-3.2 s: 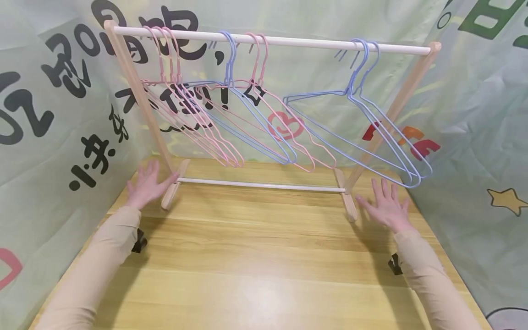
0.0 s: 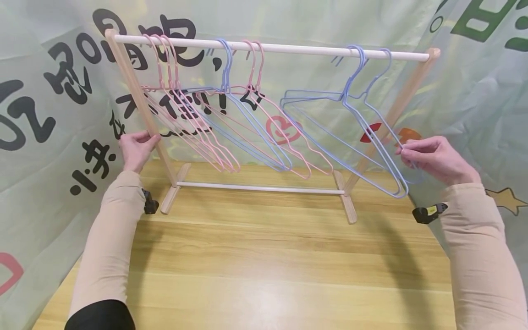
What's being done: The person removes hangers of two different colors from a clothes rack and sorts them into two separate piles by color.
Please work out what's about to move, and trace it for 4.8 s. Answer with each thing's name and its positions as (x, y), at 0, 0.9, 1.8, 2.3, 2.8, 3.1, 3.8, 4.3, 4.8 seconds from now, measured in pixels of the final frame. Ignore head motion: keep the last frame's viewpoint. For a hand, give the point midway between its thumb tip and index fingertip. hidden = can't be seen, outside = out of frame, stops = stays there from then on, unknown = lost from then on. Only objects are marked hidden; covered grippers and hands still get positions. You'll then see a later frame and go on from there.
blue wire hanger: (361, 126) (362, 116) (360, 105) (365, 98) (361, 117) (366, 132) (390, 142) (412, 148) (422, 154)
right hand: (408, 154) (405, 154) (399, 149) (400, 148) (398, 164) (403, 179) (410, 203) (411, 209) (410, 213)

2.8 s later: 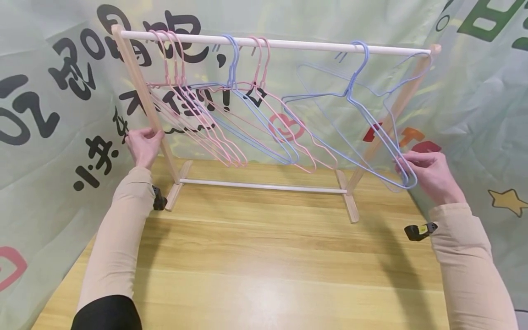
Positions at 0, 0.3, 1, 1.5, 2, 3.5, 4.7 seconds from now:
blue wire hanger: (365, 115) (370, 131) (394, 141) (417, 148) (427, 153) (386, 217) (381, 220)
right hand: (403, 163) (407, 178) (414, 202) (415, 208) (414, 213) (410, 246) unknown

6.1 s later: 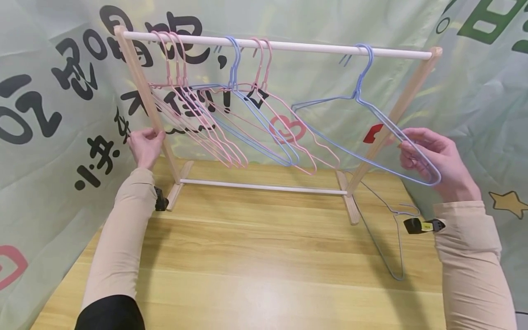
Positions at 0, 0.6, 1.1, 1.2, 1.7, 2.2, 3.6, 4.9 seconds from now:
blue wire hanger: (365, 130) (361, 128) (367, 127) (368, 127) (363, 130) (364, 128) (369, 130) (382, 131)
blue wire hanger: (361, 131) (357, 129) (363, 130) (364, 130) (358, 131) (361, 129) (366, 130) (380, 131)
right hand: (410, 142) (411, 153) unknown

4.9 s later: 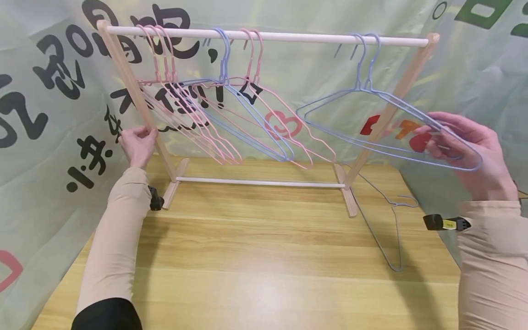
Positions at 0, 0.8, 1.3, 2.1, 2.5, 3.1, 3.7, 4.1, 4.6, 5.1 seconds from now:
blue wire hanger: (379, 123) (382, 124) (379, 123) (375, 123) (371, 124) (365, 123) (362, 123) (363, 124) (363, 123) (368, 123)
blue wire hanger: (376, 123) (380, 123) (374, 123) (368, 124) (369, 128) (360, 124) (354, 123) (357, 125) (347, 122) (347, 122)
right hand: (443, 125) (449, 122) (435, 126) (432, 127) (430, 135) (419, 144) (414, 153) (413, 155) (415, 152) (420, 151)

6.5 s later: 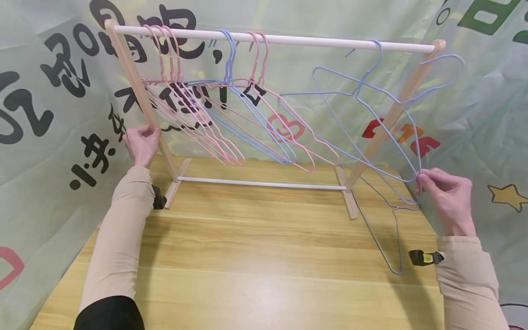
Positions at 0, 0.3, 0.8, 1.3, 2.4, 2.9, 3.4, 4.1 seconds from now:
blue wire hanger: (382, 125) (395, 136) (413, 158) (422, 167) (396, 208) (384, 216) stops
right hand: (423, 176) (429, 192) (436, 218) (439, 229) (424, 246) (416, 239) (418, 158) (399, 159)

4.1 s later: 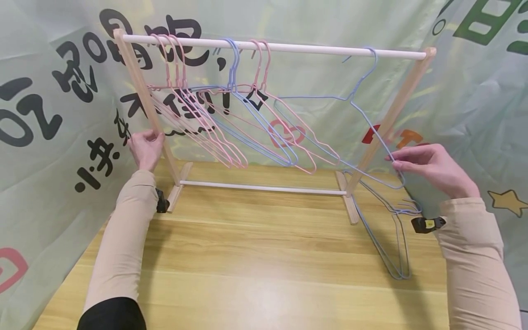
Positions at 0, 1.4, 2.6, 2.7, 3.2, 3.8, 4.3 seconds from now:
blue wire hanger: (344, 129) (362, 130) (402, 167) (406, 167) (418, 174) (415, 185) (395, 217)
right hand: (398, 164) (410, 174) (423, 227) (423, 230) (426, 238) (426, 244) (420, 255)

